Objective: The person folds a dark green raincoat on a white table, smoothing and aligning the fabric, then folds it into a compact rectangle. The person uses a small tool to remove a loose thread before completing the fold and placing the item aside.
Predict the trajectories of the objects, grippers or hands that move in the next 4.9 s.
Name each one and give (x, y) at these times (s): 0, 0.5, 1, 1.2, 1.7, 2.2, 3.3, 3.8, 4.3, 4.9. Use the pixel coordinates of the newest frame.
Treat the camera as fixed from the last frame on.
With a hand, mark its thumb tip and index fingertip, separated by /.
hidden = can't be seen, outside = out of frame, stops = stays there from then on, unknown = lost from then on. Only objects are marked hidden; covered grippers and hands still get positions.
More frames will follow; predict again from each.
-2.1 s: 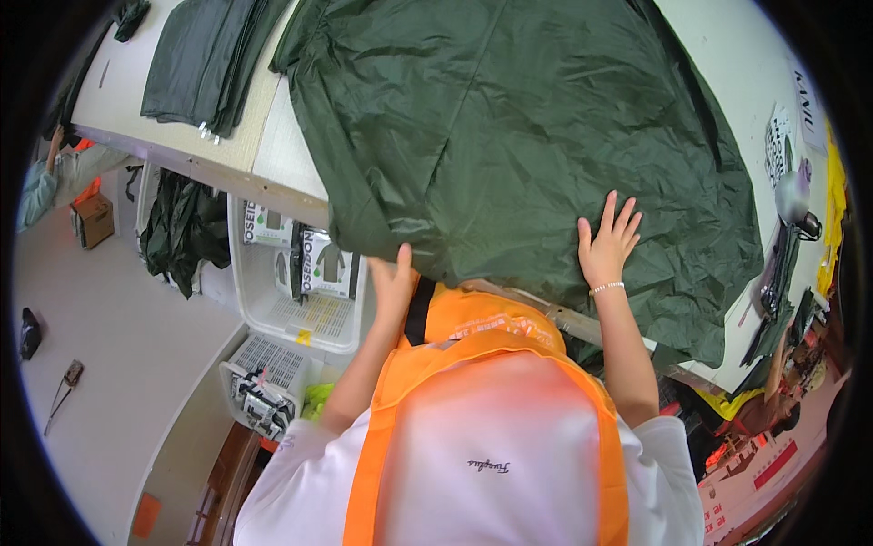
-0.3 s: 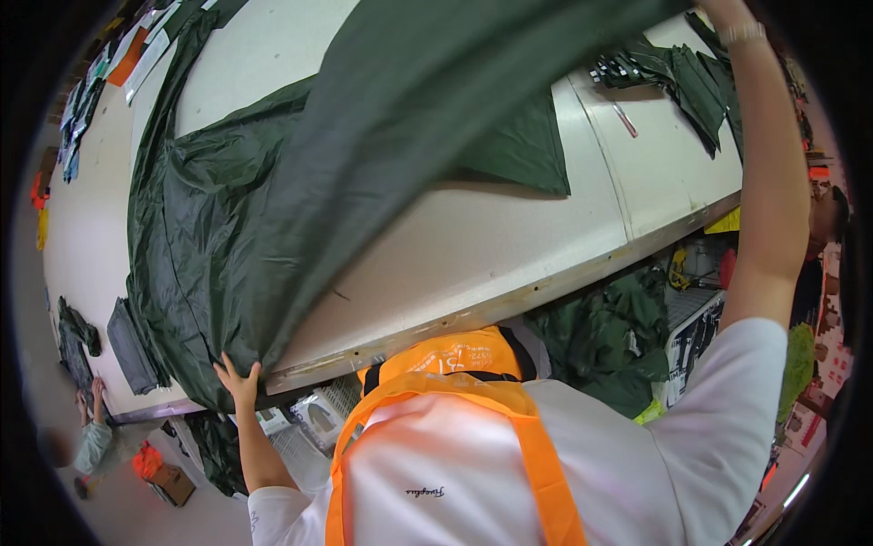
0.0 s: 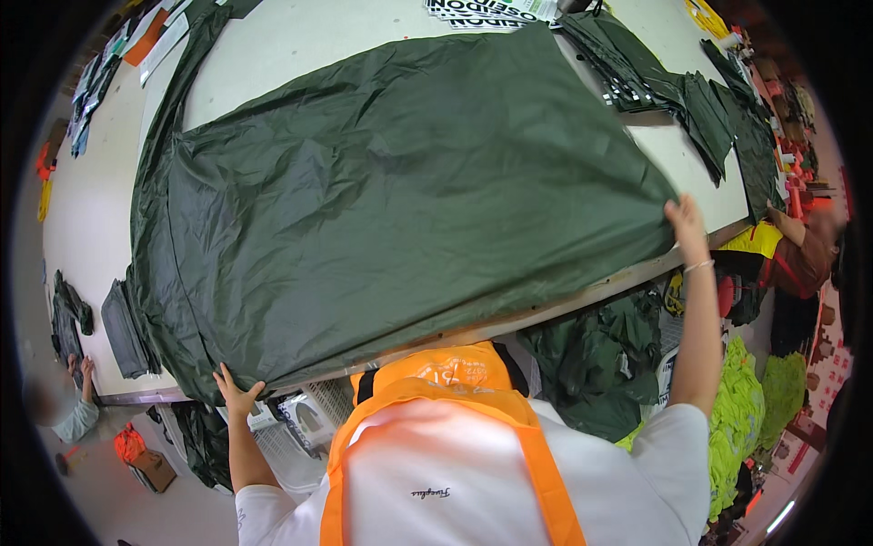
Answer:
dark green raincoat: (389, 212) (393, 207) (404, 185) (424, 162) (470, 128) (398, 200) (387, 164) (410, 175) (375, 219) (301, 276)
left hand: (260, 385)/(218, 362) (257, 279)/(228, 258) (348, 196)/(317, 163) (448, 137)/(419, 106) (475, 7)/outside (334, 179)/(306, 153) (223, 109)/(218, 105) (379, 168)/(362, 131) (331, 241)/(304, 217) (230, 400)/(225, 398)
right hand: (667, 200)/(672, 203) (599, 154)/(603, 148) (543, 92)/(540, 92) (508, 135)/(503, 124) (530, 128)/(517, 126) (572, 126)/(576, 128) (496, 32)/(497, 21) (509, 168)/(519, 137) (622, 245)/(632, 247) (553, 315)/(543, 293)

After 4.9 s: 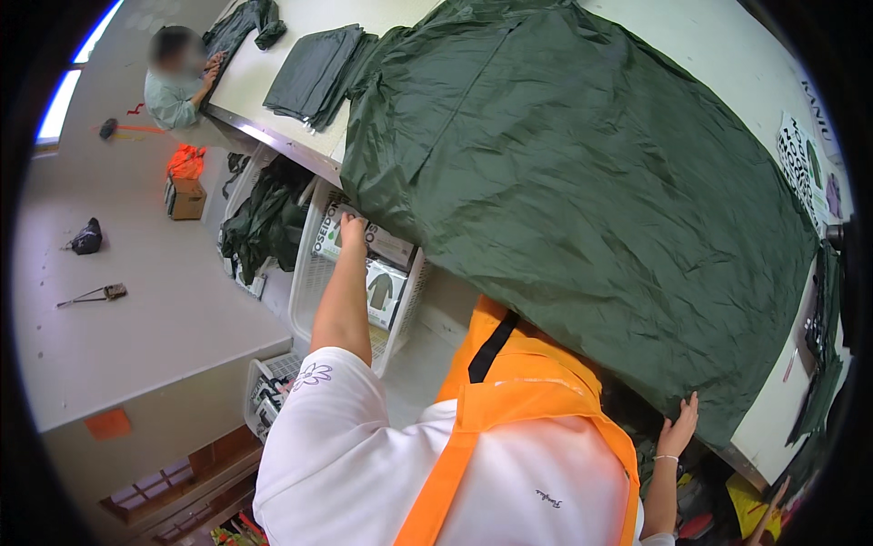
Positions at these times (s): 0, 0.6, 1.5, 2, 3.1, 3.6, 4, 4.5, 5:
dark green raincoat: (566, 205) (574, 170) (589, 157) (597, 162) (593, 153) (606, 160) (592, 159) (573, 139) (546, 120)
left hand: (363, 215)/(356, 208) (311, 159)/(320, 159) (378, 111)/(383, 102) (382, 109)/(387, 99) (389, 109)/(389, 101) (393, 106)/(389, 100) (390, 107)/(389, 101) (396, 106)/(392, 106) (398, 113)/(397, 105)
right hand: (670, 422)/(683, 403) (760, 402)/(759, 397) (558, 206)/(577, 218) (596, 221)/(595, 217) (614, 216)/(613, 224) (583, 258)/(609, 242) (552, 395)/(554, 400) (401, 241)/(411, 251) (689, 246)/(707, 247)

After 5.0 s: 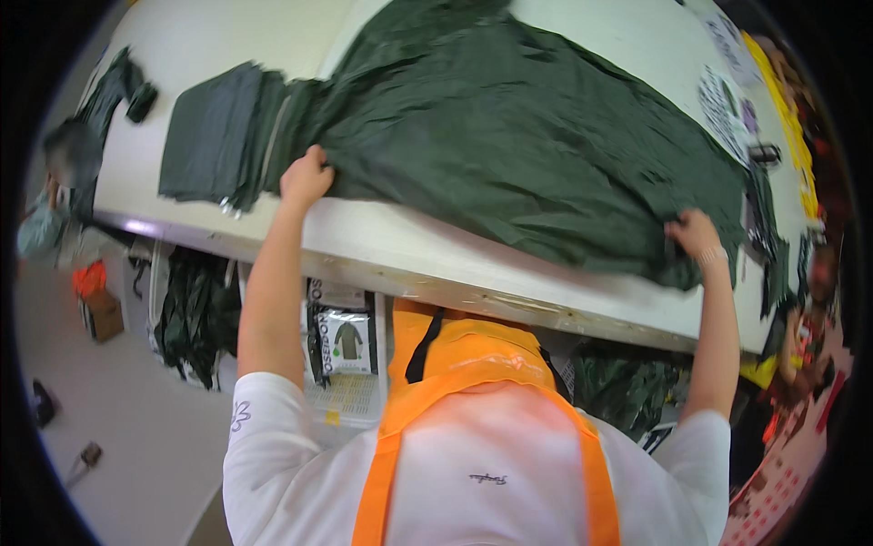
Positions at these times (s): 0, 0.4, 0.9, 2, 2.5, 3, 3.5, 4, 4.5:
dark green raincoat: (511, 143) (555, 143) (599, 158) (579, 162) (613, 161) (648, 179) (664, 195) (649, 185) (648, 189)
small red thread snips: (743, 266) (743, 266) (743, 266) (743, 266) (743, 266) (743, 266) (741, 260) (723, 259) (703, 267)
left hand: (326, 168)/(319, 157) (413, 149)/(417, 107) (492, 160)/(487, 121) (493, 160)/(489, 121) (548, 160)/(557, 125) (674, 219)/(671, 227) (659, 202)/(655, 204) (671, 216)/(666, 210) (683, 248)/(680, 235)
right hand: (662, 230)/(674, 224) (648, 236)/(660, 252) (651, 234)/(662, 234) (660, 215)/(659, 215) (692, 236)/(701, 232) (676, 272)/(688, 265) (744, 267)/(748, 265) (722, 259)/(723, 255) (694, 264)/(697, 256)

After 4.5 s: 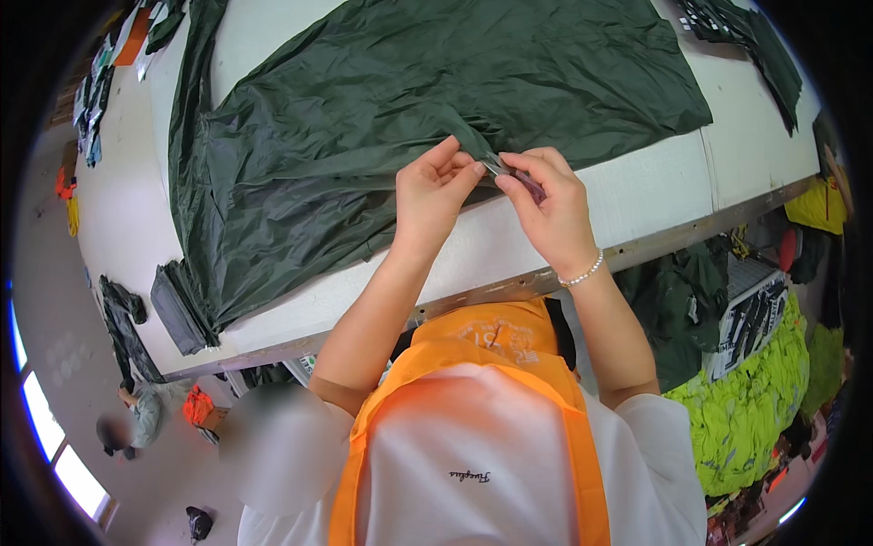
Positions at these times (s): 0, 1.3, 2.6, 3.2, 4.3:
dark green raincoat: (416, 116) (426, 116) (379, 126) (326, 149) (278, 188)
small red thread snips: (516, 177) (717, 159) stops
left hand: (479, 165)/(471, 147) (300, 192)/(282, 168) (350, 161)/(323, 135) (262, 261)/(235, 246) (174, 294)/(164, 287)
right hand: (504, 181)/(506, 161) (561, 152)/(564, 130) (544, 73)/(528, 82) (452, 139)/(433, 105) (593, 41)/(552, 12)

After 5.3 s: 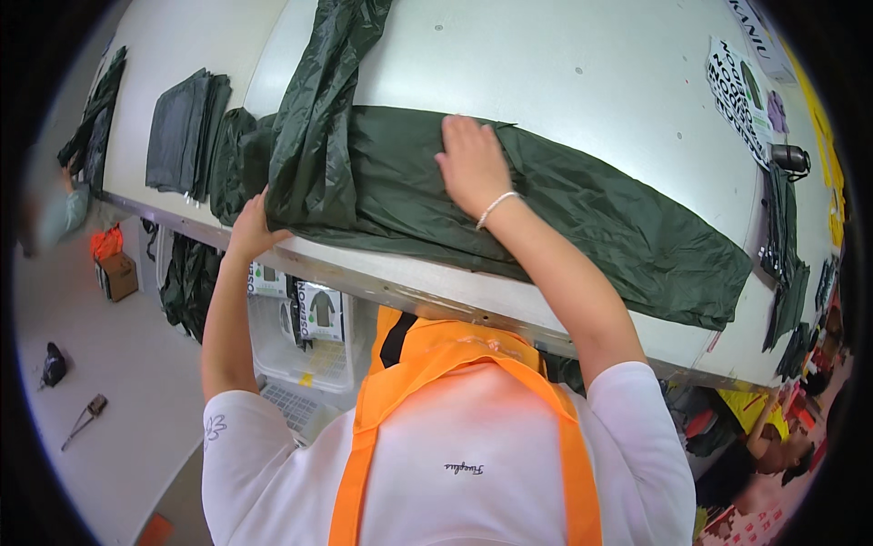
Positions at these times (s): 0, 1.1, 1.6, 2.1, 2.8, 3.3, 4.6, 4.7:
dark green raincoat: (471, 191) (341, 156) (300, 155) (285, 150) (508, 206) (551, 231) (551, 231) (516, 222)
left hand: (285, 236)/(271, 183) (302, 214)/(302, 190) (270, 189)/(259, 181) (257, 118)/(256, 118) (379, 159)/(351, 119) (330, 127)/(306, 103) (509, 206)/(494, 161) (516, 210)/(502, 165)
right hand: (444, 155)/(450, 122) outside unknown

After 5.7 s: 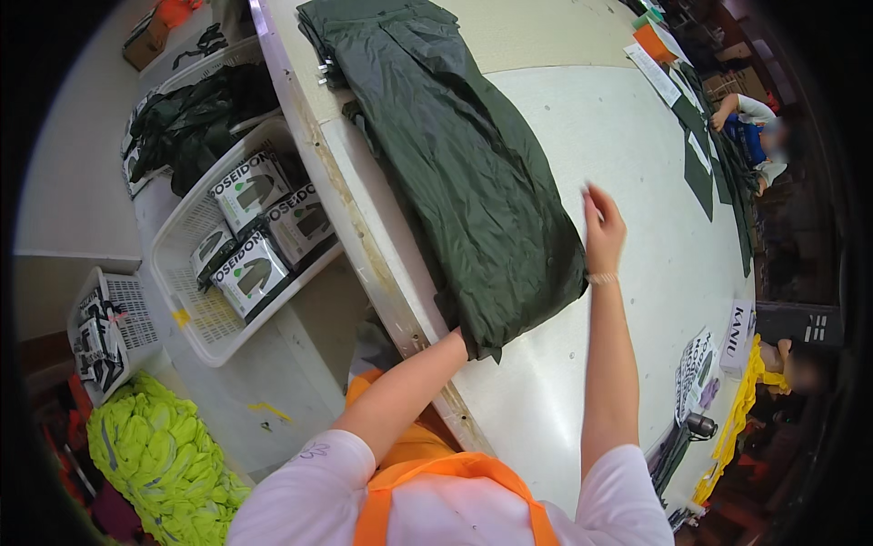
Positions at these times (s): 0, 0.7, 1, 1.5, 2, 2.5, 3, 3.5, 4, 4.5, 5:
dark green raincoat: (471, 177) (548, 287) (545, 307) (570, 332) (504, 278) (495, 276) (481, 311) stops
small red thread snips: hidden hidden hidden (574, 525) (574, 525) (574, 525) (574, 525) (574, 525) (568, 520) (602, 449) (599, 425)
left hand: (528, 313)/(529, 285) (515, 392)/(523, 398) (528, 436)/(516, 436) (562, 357)/(557, 346) (502, 139)/(491, 109) (511, 114)/(491, 107) (530, 87)/(531, 81) (529, 288)/(566, 272) (536, 338)/(565, 316) (571, 387)/(581, 382) (569, 381)/(575, 379)
right hand: (579, 201)/(578, 187) (615, 370)/(615, 377) (604, 380)/(607, 385) (566, 367)/(587, 354) (549, 268)/(563, 273) (500, 207)/(509, 209) (524, 194)/(548, 183) (574, 487)/(579, 491) (563, 518)/(562, 522) (599, 448)/(592, 443) (580, 415)/(570, 414)

